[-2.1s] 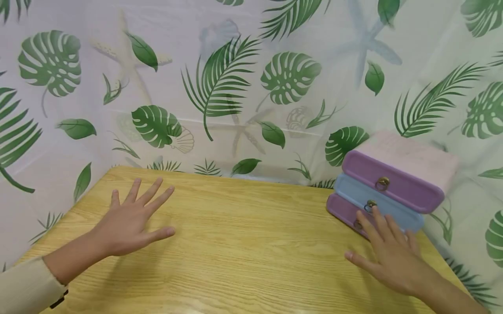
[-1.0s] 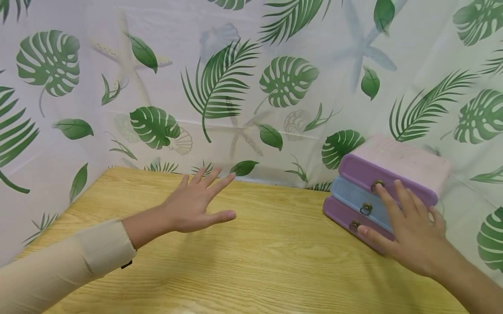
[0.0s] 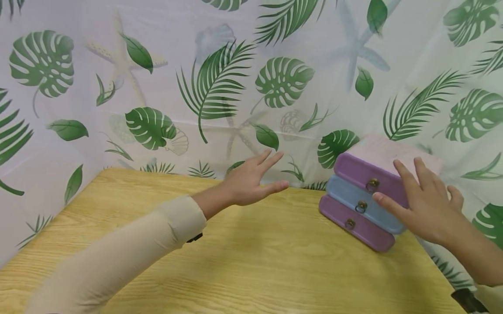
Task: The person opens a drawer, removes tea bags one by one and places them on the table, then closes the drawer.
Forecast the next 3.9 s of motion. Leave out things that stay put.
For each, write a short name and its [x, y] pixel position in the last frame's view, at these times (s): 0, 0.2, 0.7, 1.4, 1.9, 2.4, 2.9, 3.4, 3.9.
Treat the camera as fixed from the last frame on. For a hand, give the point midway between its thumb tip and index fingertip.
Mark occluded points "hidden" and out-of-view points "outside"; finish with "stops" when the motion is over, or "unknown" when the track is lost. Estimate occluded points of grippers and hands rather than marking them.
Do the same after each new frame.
pink three-drawer organizer box: [380, 188] [380, 188] [380, 188] [380, 188] [379, 188] [378, 191] [367, 190] [349, 188] [343, 187]
purple drawer with ring pull: [378, 184] [378, 184] [378, 184] [378, 184] [377, 183] [375, 186] [363, 185] [345, 182] [340, 183]
left hand: [289, 167] [300, 163] [319, 164] [344, 166] [360, 156] [358, 161] [345, 157] [326, 154] [320, 156]
right hand: [383, 175] [389, 167] [390, 157] [392, 146] [389, 150] [392, 152] [380, 151] [363, 149] [358, 149]

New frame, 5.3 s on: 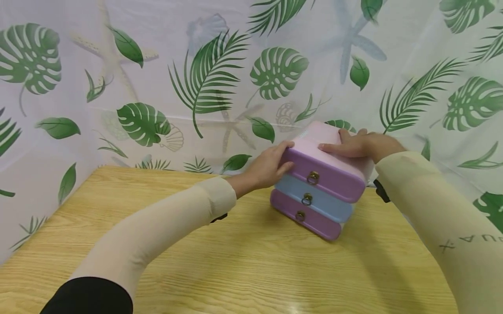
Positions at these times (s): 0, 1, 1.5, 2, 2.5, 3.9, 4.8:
pink three-drawer organizer box: [321, 178] [305, 182] [293, 182] [283, 182] [272, 181] [260, 171] [263, 168]
purple drawer with ring pull: [318, 176] [303, 183] [291, 184] [282, 185] [270, 185] [260, 172] [265, 167]
left hand: [298, 154] [283, 160] [270, 162] [260, 165] [249, 165] [239, 156] [244, 147]
right hand: [334, 140] [315, 142] [301, 140] [289, 140] [277, 140] [264, 131] [269, 137]

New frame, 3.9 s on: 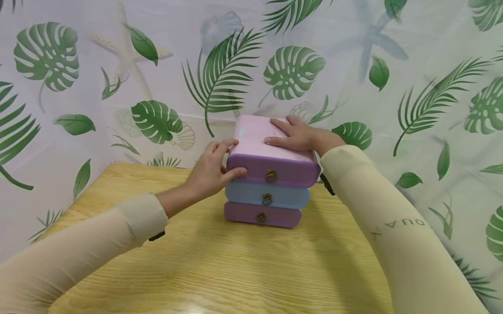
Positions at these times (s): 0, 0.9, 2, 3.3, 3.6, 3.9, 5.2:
left hand: [251, 156] [256, 147] [249, 151] [249, 156] stops
right hand: [276, 131] [281, 137] [278, 176] [283, 188] [282, 190] [282, 190] [281, 179]

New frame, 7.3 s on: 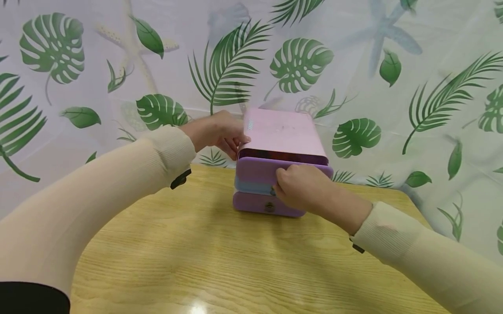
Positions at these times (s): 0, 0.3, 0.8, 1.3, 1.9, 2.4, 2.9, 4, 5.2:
purple drawer with ring pull: [284, 169] [284, 172] [283, 175] [284, 178] [284, 182] [285, 186] [285, 190] [284, 198] [284, 199]
black and orange tea bag: hidden hidden [279, 168] [279, 168] [279, 168] [279, 168] [279, 168] [279, 168] [283, 201]
right hand: [288, 184] [288, 189] [288, 194] [291, 199] [289, 206] [290, 213] [290, 219] [289, 235] [292, 212]

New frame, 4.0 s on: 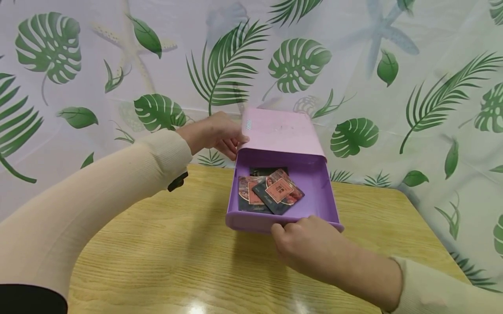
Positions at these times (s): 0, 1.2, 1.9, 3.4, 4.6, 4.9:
black and orange tea bag: [279, 192] [282, 201] [286, 204] [279, 203] [296, 187] [307, 179]
right hand: [288, 235] [290, 212] [293, 187] [285, 201] [303, 184] [313, 178]

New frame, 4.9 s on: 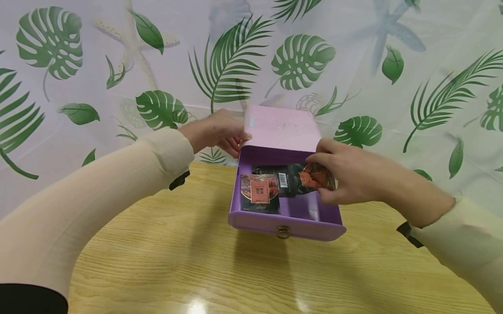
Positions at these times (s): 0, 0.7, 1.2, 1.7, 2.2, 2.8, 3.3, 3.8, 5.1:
black and orange tea bag: [310, 178] [344, 162] [360, 161] [362, 173] [359, 185] [354, 204] [353, 219] [352, 219] [342, 210]
right hand: [317, 176] [346, 162] [361, 162] [365, 172] [362, 186] [355, 204] [353, 216] [346, 206] [337, 211]

